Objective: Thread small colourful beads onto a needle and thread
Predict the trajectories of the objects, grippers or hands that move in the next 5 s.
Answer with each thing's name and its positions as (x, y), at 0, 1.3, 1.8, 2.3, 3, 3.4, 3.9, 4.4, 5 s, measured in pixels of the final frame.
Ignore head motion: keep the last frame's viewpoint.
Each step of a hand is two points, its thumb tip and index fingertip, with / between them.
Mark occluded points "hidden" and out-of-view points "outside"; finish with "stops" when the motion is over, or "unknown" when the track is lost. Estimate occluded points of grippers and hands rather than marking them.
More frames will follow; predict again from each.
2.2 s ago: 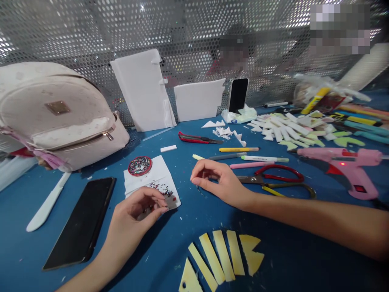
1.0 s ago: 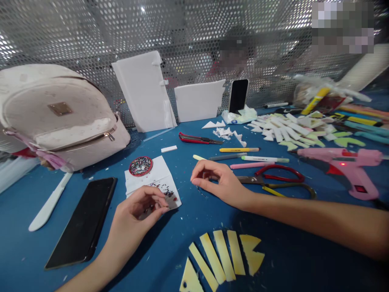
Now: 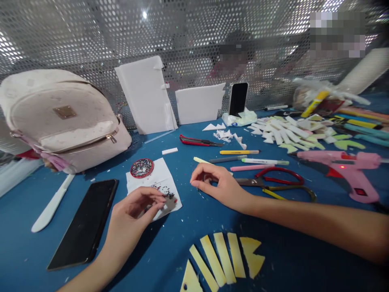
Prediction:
needle and thread with small beads: (198, 191) hidden (196, 194) (185, 214) hidden hidden (184, 210) (184, 210) (205, 194)
left hand: (162, 201)/(160, 198) (160, 201)/(159, 199) (166, 206)/(170, 208) (178, 211)/(177, 206) (181, 216)/(180, 207) (180, 216)/(182, 213) (173, 213)/(175, 211) (174, 212)/(175, 210) (171, 210)/(172, 205)
right hand: (191, 182)/(194, 185) (191, 188)/(192, 191) (189, 200)/(190, 202) (189, 214)/(187, 213) (188, 221)/(186, 220) (189, 221)/(187, 219) (193, 204)/(192, 205) (190, 208)/(189, 209) (198, 183)/(200, 187)

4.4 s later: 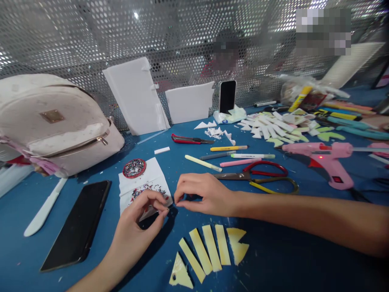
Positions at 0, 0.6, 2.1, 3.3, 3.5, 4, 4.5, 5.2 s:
needle and thread with small beads: (173, 205) (192, 189) (193, 191) stops
left hand: (164, 208)/(164, 205) (160, 206)/(161, 201) (164, 204)/(158, 191) (167, 204)/(159, 191) (166, 204)/(159, 191) (166, 204)/(160, 192) (166, 206)/(163, 194) (166, 208)/(171, 212)
right hand: (179, 203)/(178, 204) (184, 179)/(187, 183) stops

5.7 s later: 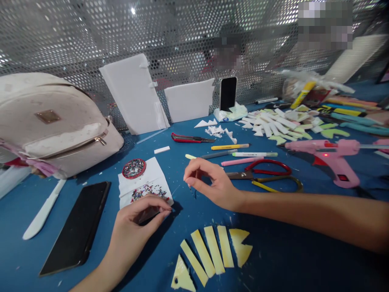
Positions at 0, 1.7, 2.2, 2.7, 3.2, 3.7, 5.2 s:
needle and thread with small beads: (194, 193) (191, 182) (190, 185) (196, 180) (203, 178) (203, 180) (193, 186)
right hand: (186, 179)/(188, 182) (187, 165)/(188, 168) (186, 169)/(188, 172) (189, 160)/(191, 162) (194, 156)/(193, 160) (193, 160)/(194, 163) (189, 173)/(191, 176)

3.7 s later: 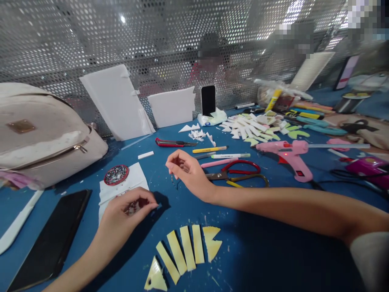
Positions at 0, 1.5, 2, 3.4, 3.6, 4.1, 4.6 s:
needle and thread with small beads: (176, 182) (168, 189) stops
left hand: (155, 202)/(153, 207) (149, 207)/(147, 199) (149, 206)/(146, 199) stops
right hand: (166, 164)/(169, 167) (163, 176)/(165, 179) stops

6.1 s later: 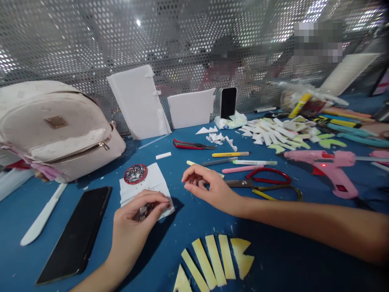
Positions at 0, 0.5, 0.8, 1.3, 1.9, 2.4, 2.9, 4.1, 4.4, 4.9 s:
needle and thread with small beads: (189, 191) (192, 193) (191, 194) (191, 192) (181, 206) (182, 210) (191, 190) hidden hidden hidden
left hand: (164, 202)/(169, 204) (174, 212)/(180, 217) (168, 207)/(171, 208) (166, 203)/(170, 205) (175, 207)/(177, 208) (177, 209)/(174, 208) (182, 215)/(183, 221) (169, 213)/(171, 205) (157, 237)/(155, 233) (158, 233)/(156, 238)
right hand: (185, 186)/(185, 184) (183, 199)/(184, 199) (184, 198)/(185, 200) (185, 198)/(185, 200) (184, 205)/(182, 206) (184, 211)/(180, 213) (185, 183)/(187, 184) (180, 215)/(186, 219) (180, 215)/(187, 220) (181, 219)/(178, 219)

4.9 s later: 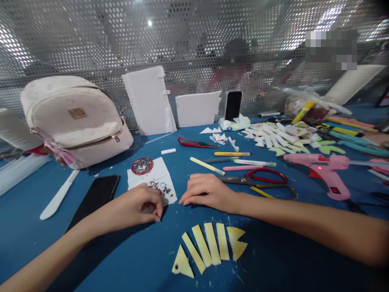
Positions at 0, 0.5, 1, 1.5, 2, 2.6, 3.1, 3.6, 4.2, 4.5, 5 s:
left hand: (162, 217)/(160, 222) (164, 209)/(165, 215) (172, 206)/(175, 209) (171, 204)/(175, 208) (170, 203)/(176, 206) (172, 203)/(175, 209) (174, 206)/(175, 205) (174, 206)/(175, 204) stops
right hand: (184, 204)/(181, 206) (184, 204)/(181, 203) (186, 200)/(192, 205) (185, 201)/(188, 205) (185, 202)/(182, 205) (185, 201)/(185, 201) (186, 198)/(187, 200) (187, 196)/(190, 200) stops

